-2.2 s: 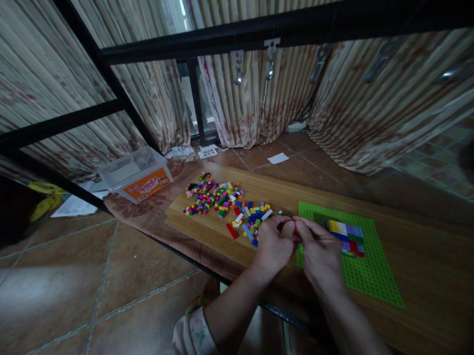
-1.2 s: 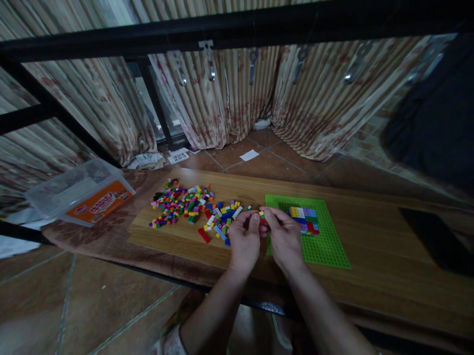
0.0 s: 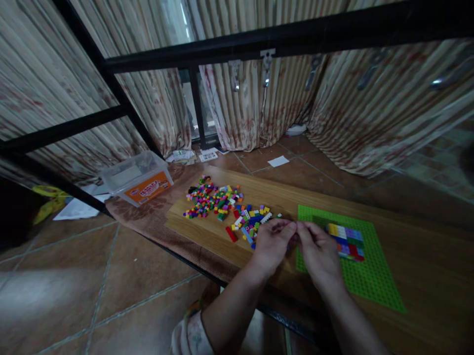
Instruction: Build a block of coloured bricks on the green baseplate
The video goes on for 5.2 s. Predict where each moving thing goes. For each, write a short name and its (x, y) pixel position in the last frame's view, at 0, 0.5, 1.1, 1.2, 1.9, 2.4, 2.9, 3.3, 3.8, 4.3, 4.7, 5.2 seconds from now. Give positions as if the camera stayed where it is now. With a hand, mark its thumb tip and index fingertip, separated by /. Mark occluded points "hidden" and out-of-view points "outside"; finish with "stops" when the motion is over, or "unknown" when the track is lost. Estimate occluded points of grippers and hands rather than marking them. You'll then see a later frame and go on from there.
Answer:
red brick with small bricks attached: hidden hidden hidden (303, 226) (296, 219) (293, 229) (298, 230) (295, 227) (272, 214) hidden hidden hidden
left hand: (300, 223)/(298, 228) (301, 222)/(304, 227) (303, 220)/(307, 228) (297, 215)/(304, 225) (296, 217)/(295, 213) (295, 215)/(295, 220) (298, 217)/(298, 226) (295, 215)/(297, 225) (272, 205)/(276, 213) (263, 212)/(264, 221) (266, 219)/(270, 229) (271, 225)/(272, 226)
right hand: (298, 223)/(291, 226) (304, 222)/(297, 227) (310, 219)/(301, 230) (309, 218)/(299, 226) (303, 218)/(294, 222) (298, 219)/(289, 227) (311, 217)/(300, 227) (305, 212)/(292, 225) (292, 220)/(288, 221) (288, 218)/(283, 216) (291, 218)/(286, 213) (342, 225)/(343, 222)

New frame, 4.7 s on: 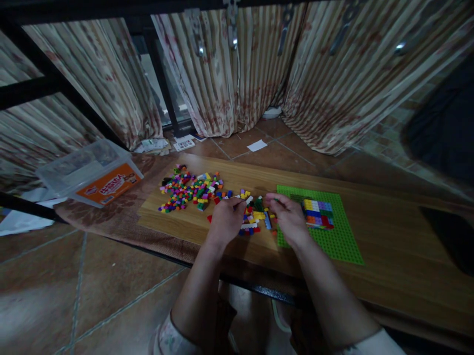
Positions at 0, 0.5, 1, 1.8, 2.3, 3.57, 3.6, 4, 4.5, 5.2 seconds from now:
small yellow brick: hidden (273, 217) (273, 217) (273, 217) hidden hidden hidden (321, 211) (330, 217) (328, 217)
left hand: (246, 203)/(250, 213) (251, 209)/(252, 210) (270, 202)/(270, 202) (279, 202)/(281, 203) (256, 192)/(259, 195) (249, 192)/(252, 193) stops
right hand: (270, 199)/(265, 196) (315, 200)/(315, 198) (353, 211)/(349, 209) (328, 217)/(325, 214) (284, 224)/(277, 222) (276, 218)/(269, 219) (277, 217)/(269, 218) (321, 215)/(318, 212) (333, 218)/(329, 217) (336, 216)/(331, 215)

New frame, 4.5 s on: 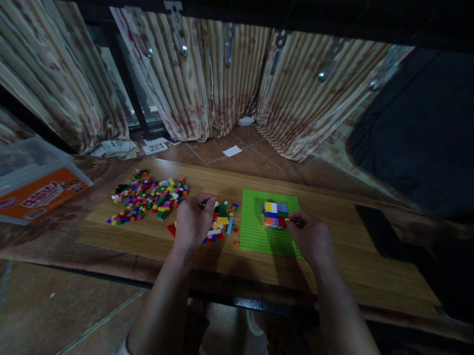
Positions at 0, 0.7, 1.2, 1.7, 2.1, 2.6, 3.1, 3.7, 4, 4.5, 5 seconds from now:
right hand: (288, 220)/(286, 219) (291, 218)/(288, 218) (286, 217)/(286, 218) (289, 213)/(292, 215) (252, 224)/(250, 225) (237, 230)/(231, 228) (235, 230)/(230, 231) (234, 216)/(226, 216) (235, 215)/(229, 216) (287, 213)/(286, 209) (292, 219)/(288, 216)

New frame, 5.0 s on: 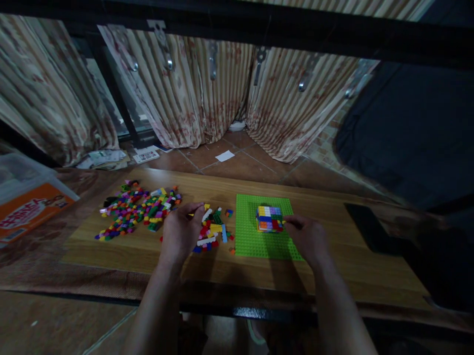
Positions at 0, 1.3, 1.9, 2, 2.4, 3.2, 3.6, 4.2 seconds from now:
right hand: (286, 222)/(282, 220) (284, 221)/(285, 214) (290, 216)/(296, 208) (297, 212)/(302, 205) (248, 231)/(245, 224) (233, 238)/(230, 242) (272, 221)/(273, 221) (253, 231)/(250, 231)

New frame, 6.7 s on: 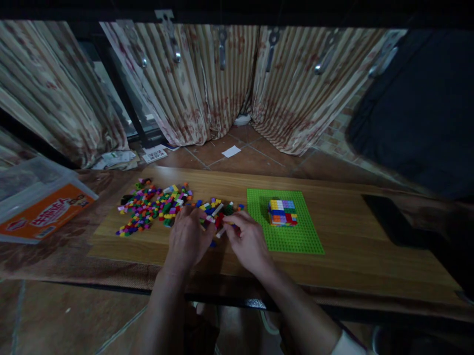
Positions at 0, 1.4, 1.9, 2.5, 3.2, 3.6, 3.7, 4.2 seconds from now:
small light blue brick: hidden (237, 212) (225, 207) (223, 205) (222, 205) (221, 205) (221, 205) (225, 206)
small pale green brick: hidden hidden hidden (294, 216) (293, 217) (291, 226) (287, 230) hidden
left hand: (210, 223)/(207, 220) (243, 218)/(244, 208) (235, 212)/(232, 204) (234, 210)/(230, 202) (231, 209)/(228, 202) (230, 209)/(227, 202) (230, 210)/(227, 202) (233, 211)/(231, 203)
right hand: (227, 224)/(220, 223) (244, 209)/(242, 215) (256, 210)/(255, 207) (299, 217)/(296, 218) (298, 216)/(294, 218) (298, 218)/(295, 216) (298, 219)/(295, 216) (284, 231)/(290, 234)

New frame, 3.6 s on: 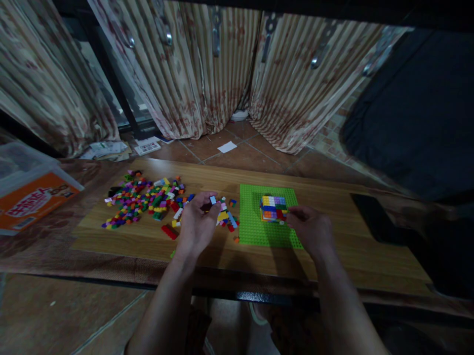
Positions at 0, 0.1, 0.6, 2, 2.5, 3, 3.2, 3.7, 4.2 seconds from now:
small light blue brick: (213, 199) (213, 199) (216, 201) (219, 204) (218, 203) (218, 203) (218, 203) (220, 204) (224, 204)
small pale green brick: (281, 222) (278, 226) hidden (284, 212) (285, 213) (284, 212) (284, 212) (284, 212) hidden
left hand: (221, 204)/(219, 196) (222, 204)/(219, 196) (224, 205)/(223, 198) (225, 209)/(225, 201) (225, 209)/(225, 201) (225, 209)/(225, 201) (225, 209)/(225, 202) (227, 209)/(226, 201) (234, 209)/(232, 201)
right hand: (288, 215)/(286, 212) (288, 215)/(286, 213) (274, 227)/(280, 230) (285, 214)/(285, 219) (289, 214)/(286, 218) (287, 213)/(284, 218) (286, 213)/(284, 219) (285, 213)/(283, 219) (299, 203)/(298, 211)

